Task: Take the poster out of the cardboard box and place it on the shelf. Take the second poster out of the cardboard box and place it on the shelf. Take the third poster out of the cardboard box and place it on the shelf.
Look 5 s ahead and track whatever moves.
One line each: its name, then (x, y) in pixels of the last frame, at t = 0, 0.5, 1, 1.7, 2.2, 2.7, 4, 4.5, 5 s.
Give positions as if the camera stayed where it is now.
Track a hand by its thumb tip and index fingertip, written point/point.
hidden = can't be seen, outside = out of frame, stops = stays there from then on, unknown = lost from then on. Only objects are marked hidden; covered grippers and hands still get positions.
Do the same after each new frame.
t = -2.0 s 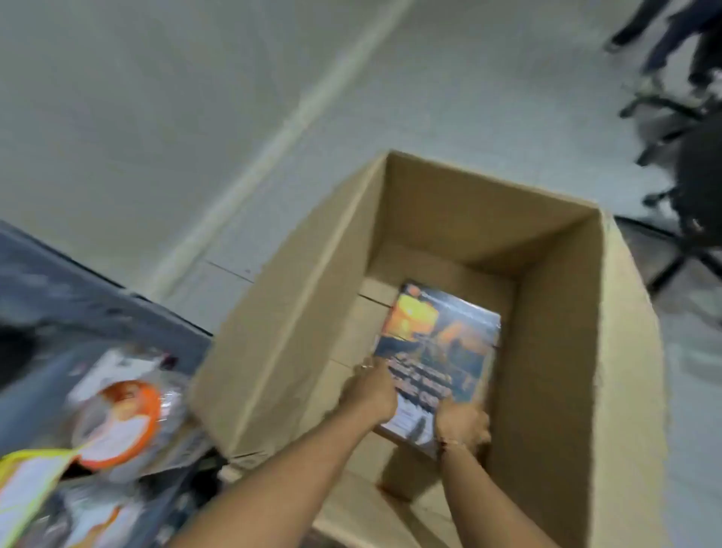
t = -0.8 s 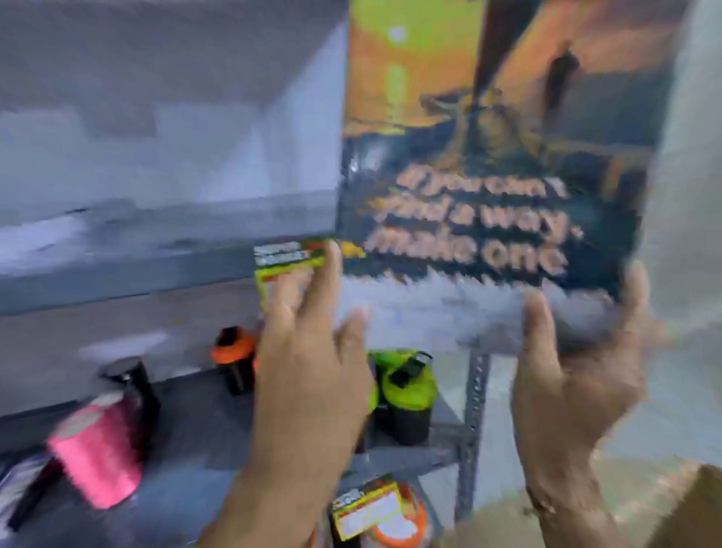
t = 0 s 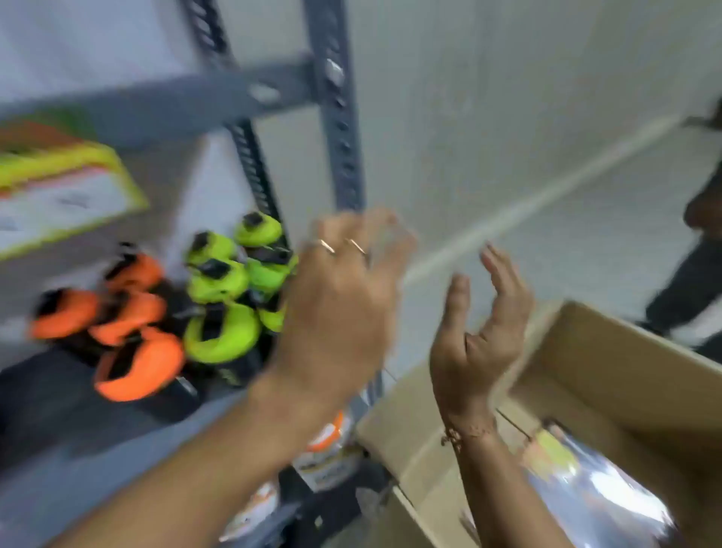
sunset poster reading 'If you can't find a way, make one': (587, 499) (566, 516) (566, 520) hidden outside hidden hidden hidden hidden
colorful poster reading 'Present is a gift, open it': hidden hidden hidden hidden hidden (596, 521) (585, 195) outside hidden
left hand: (380, 270)/(396, 242) (507, 518)/(498, 489) (502, 522)/(494, 514) outside outside (496, 450)/(499, 447) (398, 317)/(384, 270) outside (371, 194)/(373, 193)
right hand: (464, 272)/(480, 251) outside outside (323, 32)/outside (115, 7)/(143, 0) (568, 470)/(580, 483) (566, 331)/(618, 337) outside (500, 211)/(509, 182)

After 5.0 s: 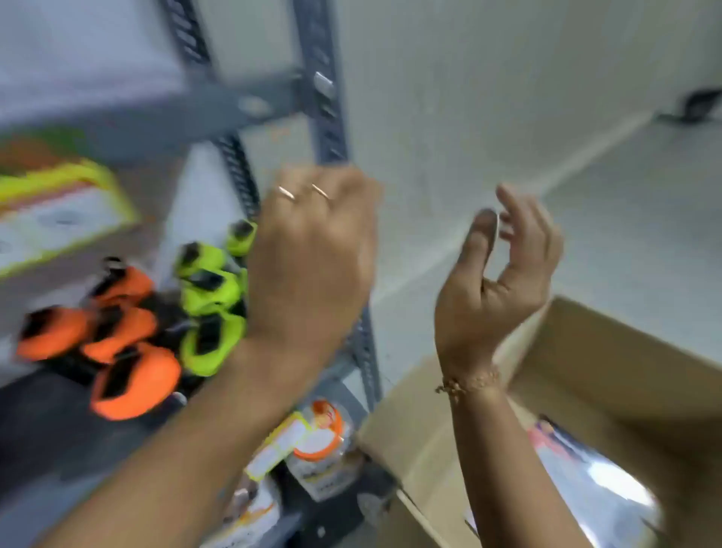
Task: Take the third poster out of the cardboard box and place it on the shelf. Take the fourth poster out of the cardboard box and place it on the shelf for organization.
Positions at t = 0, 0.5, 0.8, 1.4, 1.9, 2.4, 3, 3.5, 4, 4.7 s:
colorful poster reading 'Present is a gift, open it': (581, 497) (559, 510) (564, 508) (649, 284) hidden outside outside outside outside outside
left hand: (371, 205)/(372, 204) (494, 525)/(477, 491) (488, 511)/(476, 498) (454, 373)/(471, 340) outside outside outside outside outside outside
right hand: (494, 217)/(502, 190) outside outside (597, 379)/(644, 385) outside outside/(117, 38) (53, 55)/(108, 38) (74, 55)/(115, 28) (71, 54)/(111, 25) (74, 67)/(110, 27)

